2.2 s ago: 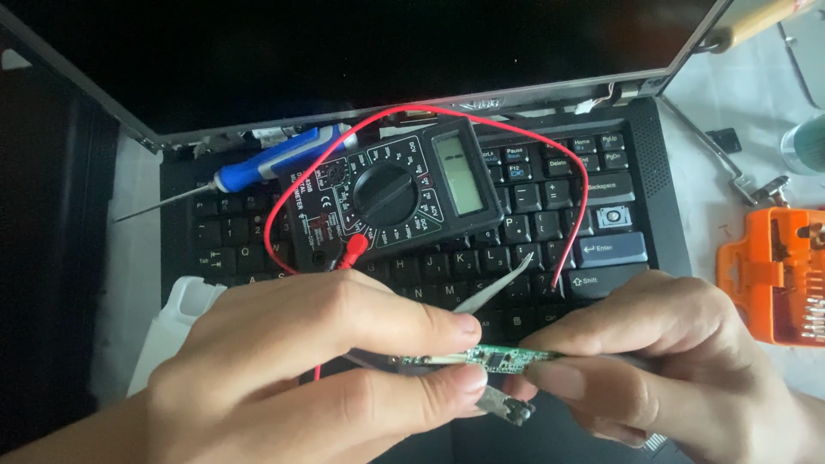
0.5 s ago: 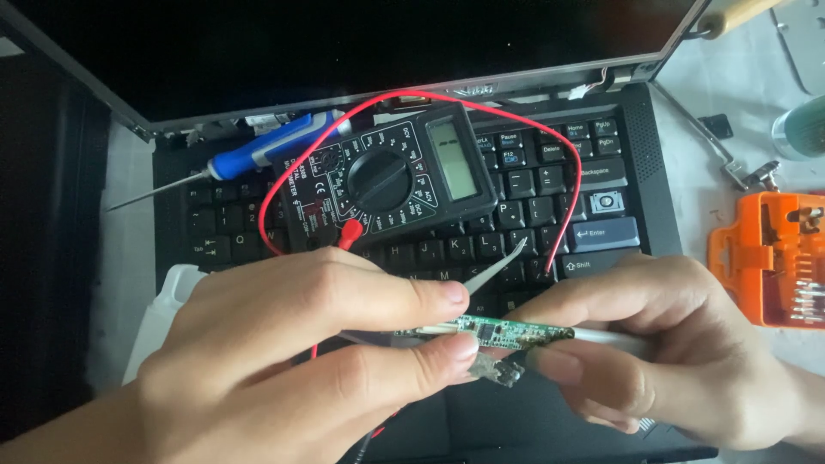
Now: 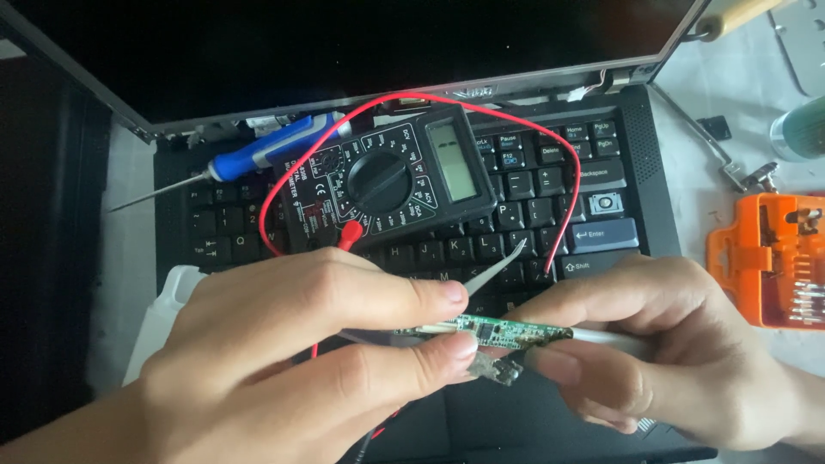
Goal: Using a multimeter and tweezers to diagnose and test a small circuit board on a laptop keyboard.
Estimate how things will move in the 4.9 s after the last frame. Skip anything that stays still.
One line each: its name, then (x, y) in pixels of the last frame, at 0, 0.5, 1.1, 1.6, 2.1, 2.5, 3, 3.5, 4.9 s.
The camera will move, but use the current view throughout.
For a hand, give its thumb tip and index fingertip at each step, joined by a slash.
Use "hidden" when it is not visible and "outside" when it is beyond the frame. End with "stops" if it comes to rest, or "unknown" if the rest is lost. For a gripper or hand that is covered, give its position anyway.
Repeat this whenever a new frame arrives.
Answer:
narrow green circuit board: (528, 335) (476, 283) (473, 288) (482, 273) (491, 249) (527, 241) (560, 224) (562, 284) (531, 378)
blue-grey cleaning toothbrush: (380, 338) (408, 317) (388, 304) (370, 293) (308, 257) (448, 264) (93, 207) hidden outside
left hand: (447, 306)/(445, 290) (452, 309)/(439, 287) (445, 283)/(431, 274) (443, 266)/(439, 267) (423, 242)/(423, 246) (429, 255)/(427, 241) (133, 184)/(142, 110) (185, 245)/(182, 176) (341, 283)/(342, 255)
right hand: (554, 362)/(498, 339) (532, 334)/(444, 286) (527, 340)/(443, 285) (526, 319)/(443, 274) (540, 295)/(459, 256) (587, 253)/(499, 277) (595, 232)/(553, 266) (591, 327)/(527, 281) (530, 383)/(507, 355)

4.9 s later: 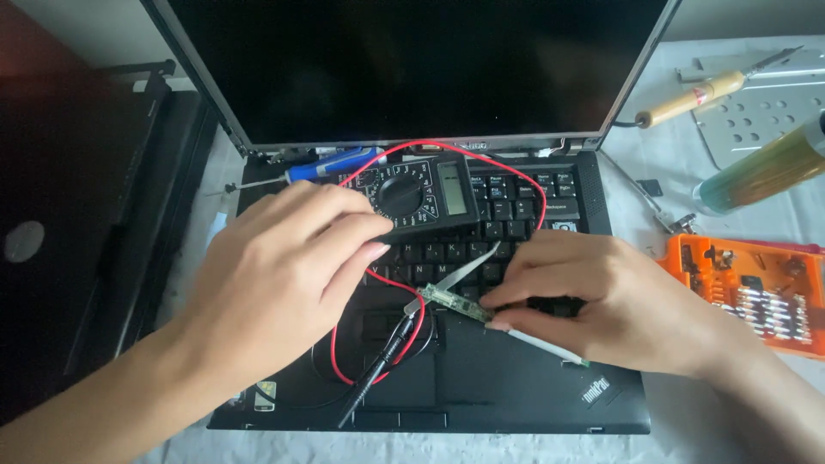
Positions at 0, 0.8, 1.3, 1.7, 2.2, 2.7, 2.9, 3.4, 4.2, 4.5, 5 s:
narrow green circuit board: (496, 324) (501, 274) (521, 269) (540, 285) (473, 280) (454, 278) (446, 278) (470, 287) (436, 281) hidden hidden
blue-grey cleaning toothbrush: (219, 224) (219, 224) (219, 224) (213, 232) (208, 237) (230, 217) (279, 187) (639, 246) (671, 205) stops
curved metal tweezers: (451, 278) (451, 278) (448, 253) (386, 188) (221, 214) hidden hidden hidden (635, 226) stops
black multimeter probe: (378, 365) (378, 365) (378, 365) (378, 365) (378, 365) (378, 365) (378, 365) (378, 365) (369, 321) (341, 306) (195, 285)
red multimeter lead: (432, 142) (432, 142) (432, 142) (432, 142) (432, 142) (432, 142) (432, 142) (432, 142) (432, 142) (402, 140) (395, 145)
left hand: (378, 243)/(380, 226) (382, 318)/(408, 336) (434, 285)/(434, 262) (338, 238)/(358, 208) (199, 259)/(204, 238) (217, 231)/(207, 219) (286, 228)/(290, 184) (652, 211)/(651, 220) (364, 334)/(356, 328) (335, 305)/(345, 305) (260, 317)/(262, 254)
right hand: (495, 326)/(481, 308) (516, 288)/(482, 265) (525, 281)/(494, 250) (541, 295)/(526, 276) (482, 283)/(465, 273) (496, 281)/(480, 270) (491, 281)/(475, 270) (487, 304)/(475, 287) (453, 321)/(428, 300) (380, 348)/(363, 325) (417, 311)/(389, 299)

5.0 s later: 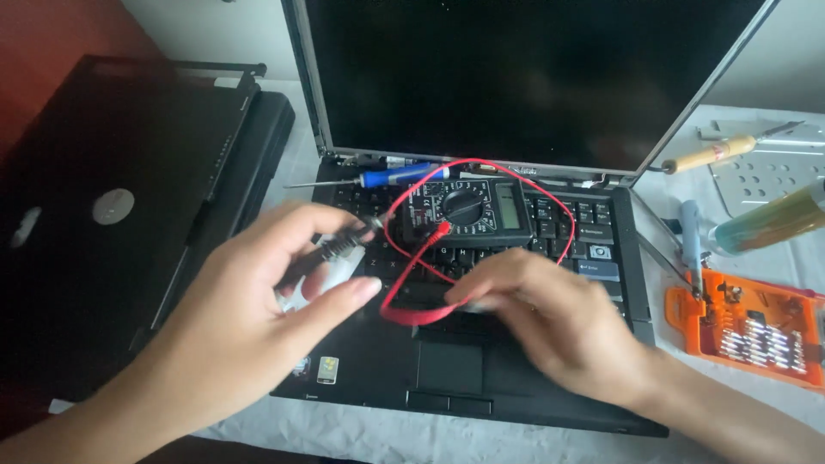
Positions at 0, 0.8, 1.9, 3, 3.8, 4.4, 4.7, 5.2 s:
black multimeter probe: (325, 253) (372, 308) (505, 274) hidden hidden (505, 288) stops
red multimeter lead: (472, 161) (477, 168) (505, 151) (511, 195) (510, 204) stops
left hand: (368, 287)/(365, 237) (402, 358)/(419, 290) (464, 277)/(499, 265) (490, 274)/(493, 277) (472, 275)/(490, 283) (487, 279)/(485, 285) stops
right hand: (491, 300)/(468, 287) (547, 268)/(525, 231) (556, 269)/(540, 246) (547, 306)/(538, 291) (552, 293)/(540, 281) (560, 286)/(541, 291) (556, 284)/(540, 289) (553, 288)/(537, 286)

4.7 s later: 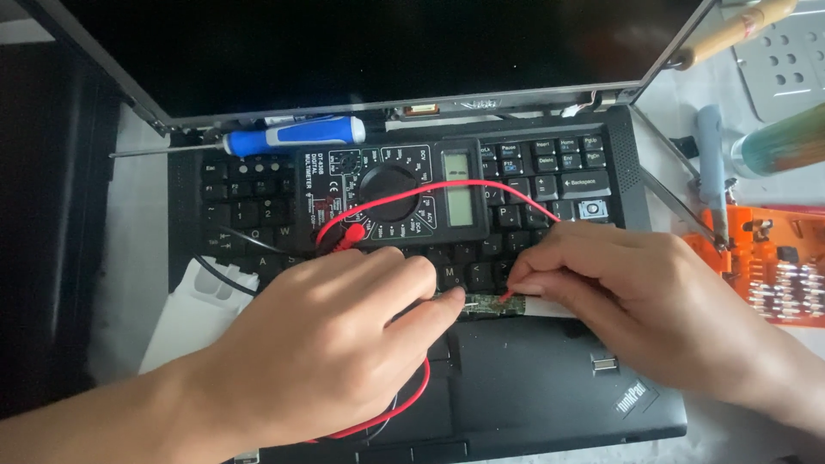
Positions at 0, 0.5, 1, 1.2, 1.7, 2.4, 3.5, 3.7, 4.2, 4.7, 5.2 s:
red multimeter lead: (451, 183) (454, 180) (457, 172) (457, 170) (458, 163) (458, 160) (458, 160) (460, 160) (460, 161) (461, 162) (452, 157)
left hand: (438, 298)/(433, 307) (440, 302)/(440, 301) (440, 301)/(442, 302) (440, 301)/(444, 300) stops
right hand: (536, 282)/(516, 283) (533, 290)/(511, 284) (537, 295)/(511, 281) (542, 295)/(513, 284) (529, 309)/(507, 288) (522, 295)/(495, 285) (525, 296)/(498, 285) (526, 296)/(500, 285) (519, 294)/(496, 284) (522, 296)/(498, 286) (550, 289)/(541, 313)

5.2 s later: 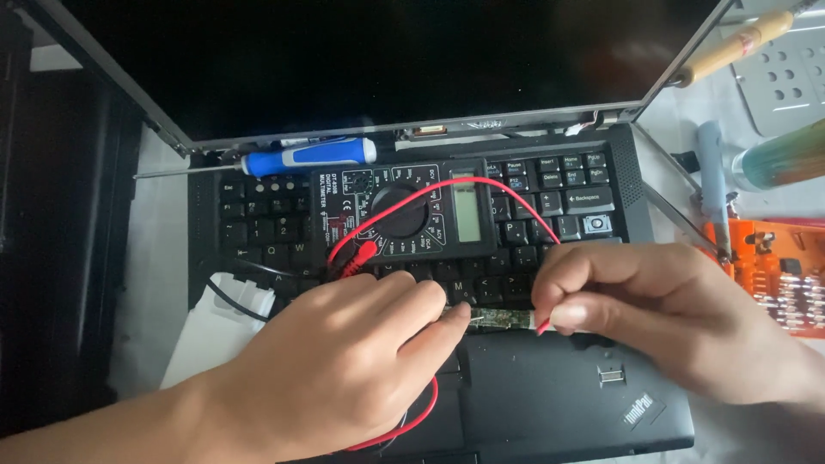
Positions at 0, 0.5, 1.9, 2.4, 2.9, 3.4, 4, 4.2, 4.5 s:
narrow green circuit board: (518, 320) (518, 320) (518, 320) (518, 320) (518, 320) (518, 320) (493, 303) (496, 299) (504, 295)
black multimeter probe: (472, 318) (472, 318) (470, 315) (471, 316) (471, 316) (469, 315) (466, 307) (465, 304) (453, 286)
left hand: (439, 319)/(452, 312) (436, 319)/(450, 312) (442, 319)/(449, 309) (443, 318)/(450, 309) (443, 317)/(448, 309) (443, 318)/(446, 310) (438, 311)/(446, 306) (434, 312)/(446, 304) (437, 313)/(445, 295)
right hand: (553, 306)/(546, 329) (550, 310)/(542, 333) (523, 336)/(500, 313) (523, 344)/(503, 315) (521, 340)/(499, 313) (523, 336)/(498, 309) (538, 318)/(517, 297) (538, 312)/(519, 294) (541, 308)/(527, 292)

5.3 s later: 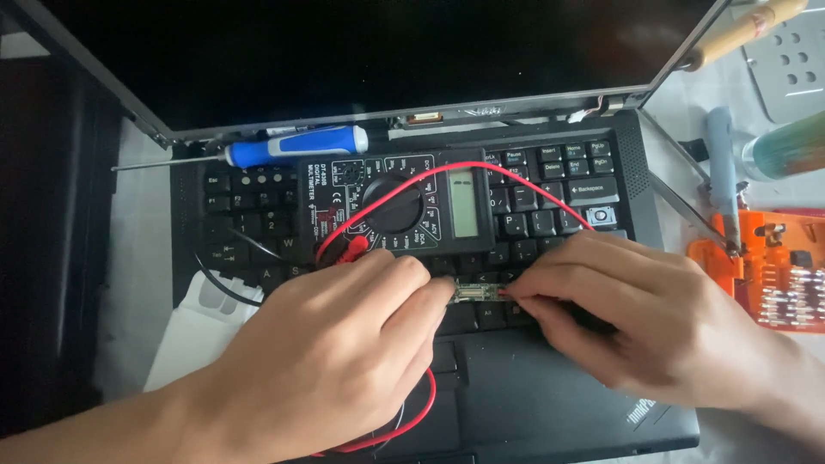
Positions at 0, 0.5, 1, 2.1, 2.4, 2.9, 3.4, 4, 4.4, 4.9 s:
left hand: (425, 303)/(412, 324) (419, 301)/(420, 313) (419, 299)/(413, 322) (423, 305)/(433, 297) (422, 305)/(438, 286) (419, 305)/(432, 299) (417, 306)/(420, 318) (416, 304)/(443, 284) (416, 301)/(418, 318) (415, 299)/(405, 332)
right hand: (529, 311)/(515, 290) (523, 310)/(511, 290) (522, 308)/(508, 288) (568, 293)/(499, 278) (574, 284)/(510, 274) (564, 295)/(506, 284) (527, 297)/(504, 282) (532, 297)/(527, 328) (524, 283)/(505, 286) (531, 292)/(508, 287)

